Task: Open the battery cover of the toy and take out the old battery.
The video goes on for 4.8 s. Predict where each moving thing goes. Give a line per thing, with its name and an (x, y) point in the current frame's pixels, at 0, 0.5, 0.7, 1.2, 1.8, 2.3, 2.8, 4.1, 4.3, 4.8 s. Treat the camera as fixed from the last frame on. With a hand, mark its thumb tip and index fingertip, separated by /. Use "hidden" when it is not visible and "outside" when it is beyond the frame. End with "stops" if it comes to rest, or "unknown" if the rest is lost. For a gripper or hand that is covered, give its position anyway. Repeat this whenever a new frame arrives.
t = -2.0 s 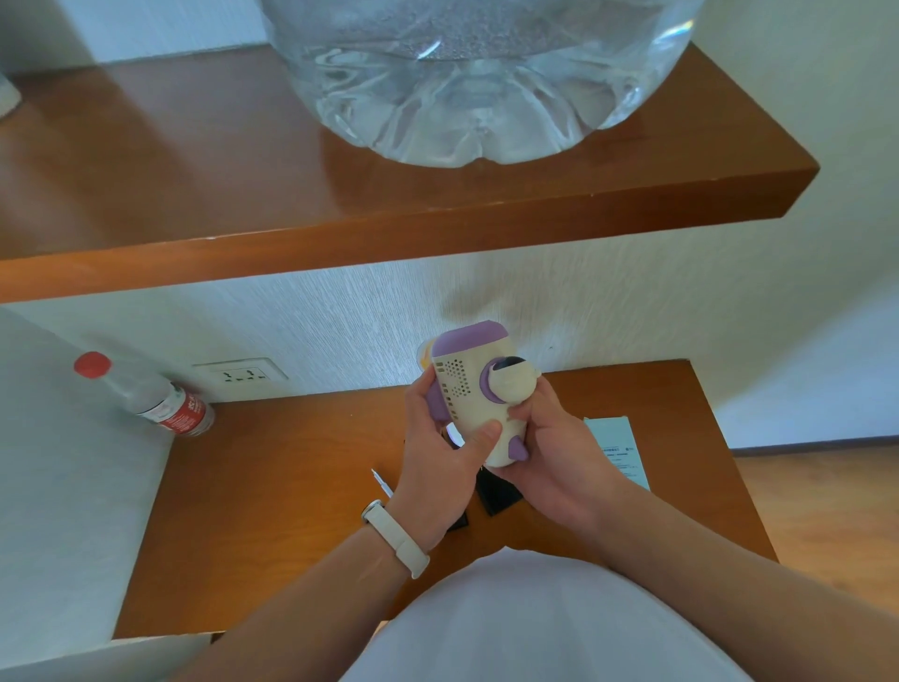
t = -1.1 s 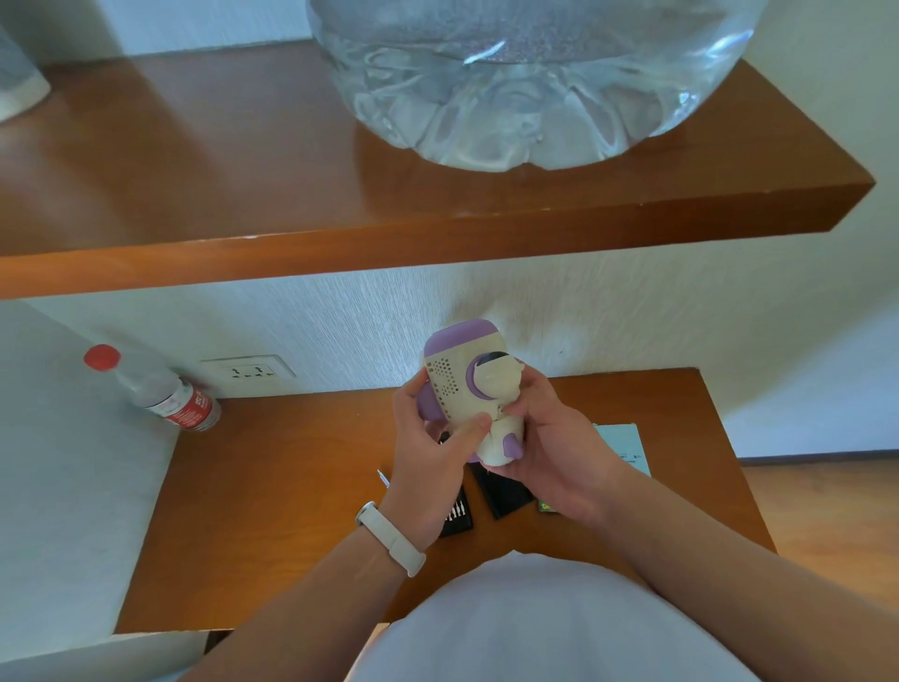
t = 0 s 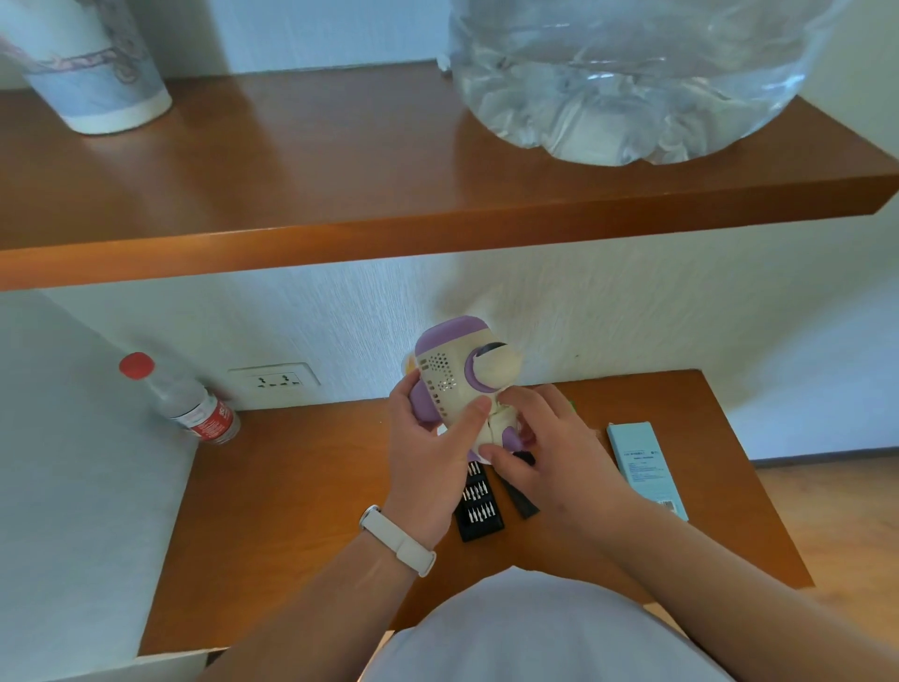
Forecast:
white and purple toy: (465, 385) (420, 403) (401, 405) (328, 414) (279, 474) (309, 456) (437, 413) (552, 357) (555, 361) (533, 346)
small white battery cover: (501, 426) (461, 435) (457, 434) (415, 437) (396, 451) (406, 453) stops
bunch of green and gold batteries: hidden hidden (295, 483) (295, 483) (295, 483) (295, 483) (295, 483) hidden hidden (559, 422)
left hand: (486, 398)/(430, 363) (443, 419)/(393, 386) (422, 419)/(377, 388) (346, 425)/(309, 406) (294, 483)/(256, 472) (324, 464)/(286, 449) (445, 432)/(404, 390) (566, 413)/(520, 332) (566, 412)/(523, 335) (548, 395)/(499, 322)
right hand: (478, 452)/(492, 397) (439, 461)/(453, 416) (438, 458)/(454, 423) (415, 430)/(413, 435) (397, 445)/(402, 449) (408, 432)/(409, 430) (477, 415)/(458, 432) (561, 360)/(518, 364) (558, 361)/(518, 361) (537, 397)/(509, 393)

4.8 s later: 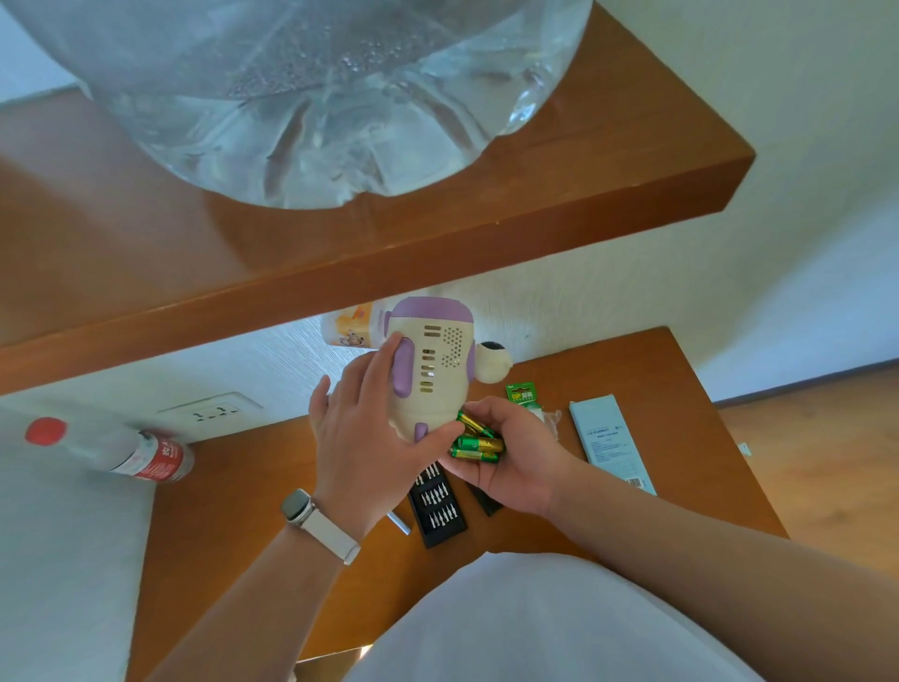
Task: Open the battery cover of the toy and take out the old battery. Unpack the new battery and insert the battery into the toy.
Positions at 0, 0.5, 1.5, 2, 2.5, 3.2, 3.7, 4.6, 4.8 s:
white and purple toy: (428, 366) (413, 366) (310, 489) (295, 507) (293, 510) (280, 512) stops
bunch of green and gold batteries: (476, 439) (480, 437) (395, 543) (363, 582) (356, 594) (500, 579) (703, 535) (875, 555) (869, 545)
light blue cardboard box: (611, 444) (611, 444) (611, 444) (611, 444) (611, 444) (611, 444) (611, 444) (620, 441) (631, 441)
left hand: (456, 416)/(396, 339) (439, 407)/(384, 343) (298, 516)/(303, 494) (289, 542)/(293, 512) (282, 548)/(275, 531) (388, 592)/(376, 570) (558, 505)/(538, 471) (649, 445)/(619, 423) (661, 453)/(637, 420)
right hand: (456, 411)/(432, 406) (464, 411)/(446, 416) (402, 513)/(384, 519) (392, 539)/(372, 542) (382, 548)/(362, 551) (489, 537)/(469, 543) (666, 503)/(641, 500) (831, 526)/(800, 518) (821, 516)/(792, 508)

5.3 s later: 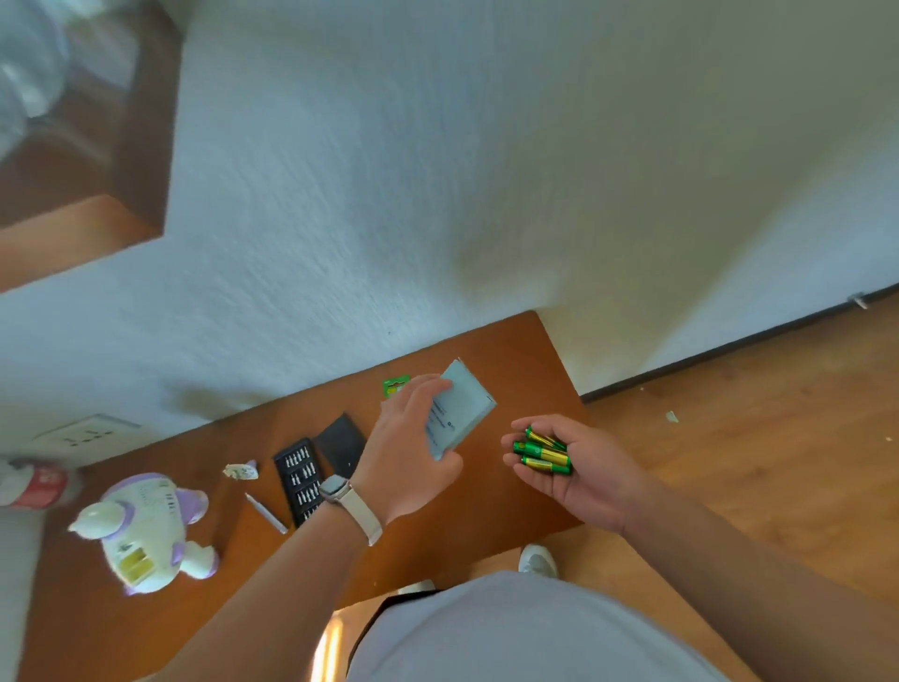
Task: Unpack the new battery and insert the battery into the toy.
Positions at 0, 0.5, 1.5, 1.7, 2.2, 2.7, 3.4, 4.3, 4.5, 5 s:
bunch of green and gold batteries: (544, 451) (402, 436) (327, 447) (334, 451) (329, 451) (329, 451) (344, 434) (305, 436) (316, 439) (321, 441)
light blue cardboard box: (447, 413) (324, 443) (262, 458) (268, 460) (270, 461) (272, 462) (267, 463) (266, 467) (268, 469) (288, 472)
left hand: (457, 453)/(453, 384) (326, 481)/(343, 410) (261, 489)/(291, 419) (271, 493)/(303, 420) (283, 493)/(302, 417) (280, 489)/(293, 417) (271, 489)/(283, 409) (287, 488)/(298, 408) (280, 488)/(296, 405) (300, 492)/(303, 408)
right hand: (532, 426)/(512, 429) (369, 413)/(363, 418) (296, 428)/(296, 442) (301, 432)/(306, 445) (298, 430)/(289, 445) (285, 433)/(300, 438) (327, 416)/(306, 433) (291, 406)/(282, 423) (301, 409)/(295, 417) (308, 412)/(321, 429)

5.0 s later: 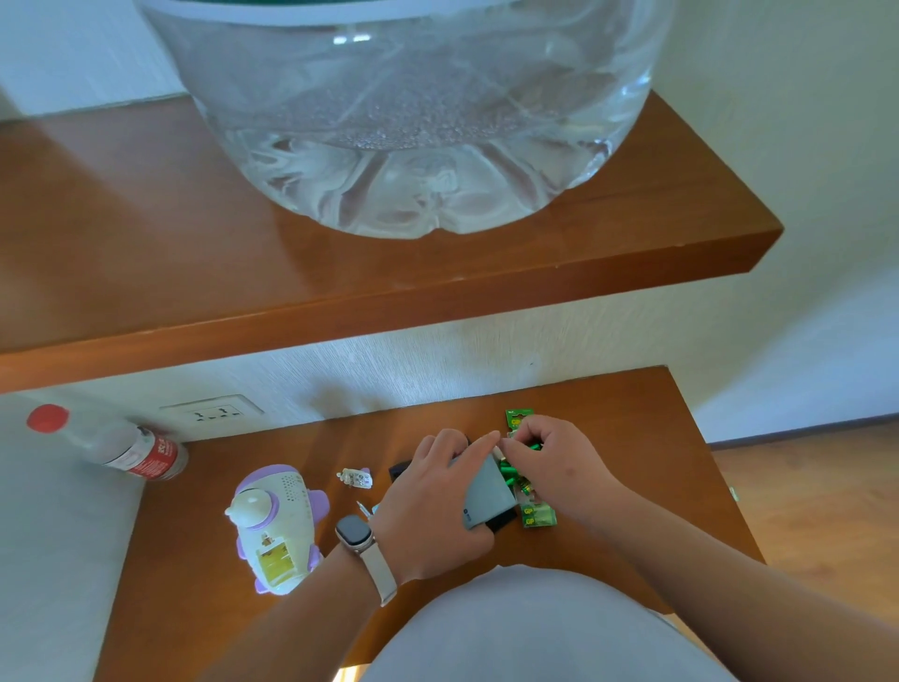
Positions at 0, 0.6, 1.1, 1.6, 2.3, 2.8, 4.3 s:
bunch of green and gold batteries: (513, 470) (518, 467) (531, 467) (534, 469) hidden hidden hidden
light blue cardboard box: (471, 495) (477, 493) (487, 489) (485, 485) (485, 467) (492, 472) (520, 477)
left hand: (494, 520)/(498, 431) (503, 523)/(504, 432) (512, 522)/(509, 426) (509, 516)/(504, 427) (507, 500)/(494, 412) (512, 502)/(502, 414) (542, 510)/(519, 420)
right hand: (500, 437)/(515, 458) (505, 432)/(523, 460) (504, 427)/(524, 440) (502, 427)/(516, 441) (500, 420)/(493, 417) (520, 403)/(513, 411) (542, 439)/(536, 437)

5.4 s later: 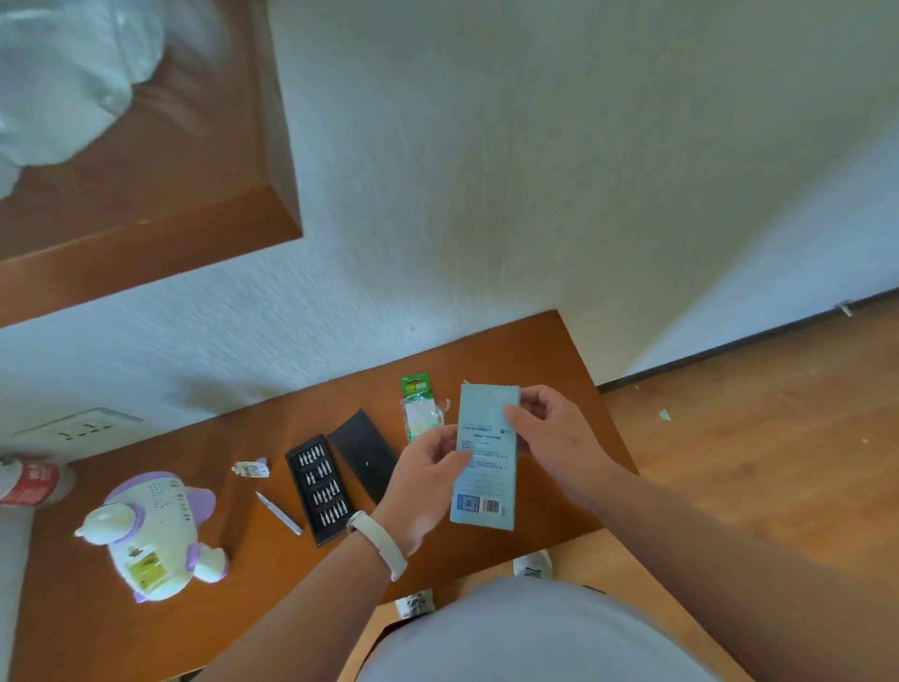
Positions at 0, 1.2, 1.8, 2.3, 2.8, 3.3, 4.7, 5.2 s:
light blue cardboard box: (486, 456) (501, 429) stops
green and gold battery: hidden hidden hidden hidden (432, 422) (437, 422) (455, 429) (336, 476)
green and gold battery: hidden hidden hidden hidden hidden hidden (443, 431) (326, 478)
left hand: (467, 446)/(475, 431) (482, 440)/(465, 419) (444, 449)/(413, 434) (445, 454)/(414, 435) (444, 455)/(413, 436) (444, 454)/(412, 435) (440, 438)/(444, 420) (333, 483)/(329, 468)
right hand: (502, 405)/(505, 403) (508, 436)/(513, 408) (444, 427)/(444, 417) (424, 432)/(433, 416) (431, 426)/(427, 401) (430, 426)/(437, 417) (441, 443)/(455, 443) (332, 484)/(318, 496)

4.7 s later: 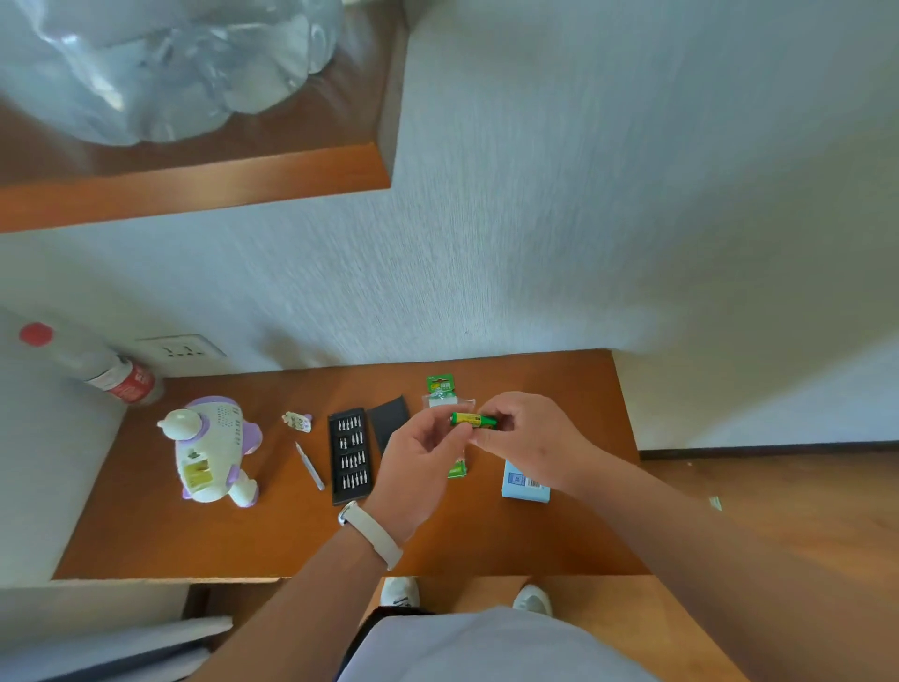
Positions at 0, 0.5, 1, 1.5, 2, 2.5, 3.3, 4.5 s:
green and gold battery: (480, 420) (366, 429) (220, 438) (184, 441) (172, 434) (160, 439) (162, 438) (173, 437)
green and gold battery: (469, 419) (358, 428) (210, 443) (174, 446) (175, 443) (167, 446) (167, 448) (162, 438)
left hand: (464, 424)/(472, 409) (362, 435)/(362, 421) (217, 447)/(208, 432) (172, 449)/(177, 434) (174, 449)/(185, 431) (169, 451)/(175, 431) (171, 452)/(178, 434) (171, 449)/(160, 438)
right hand: (464, 429)/(477, 436) (361, 434)/(348, 440) (213, 451)/(207, 447) (189, 447)/(184, 443) (176, 446)/(169, 432) (168, 451)/(148, 437) (157, 451)/(146, 438) (175, 447)/(167, 436)

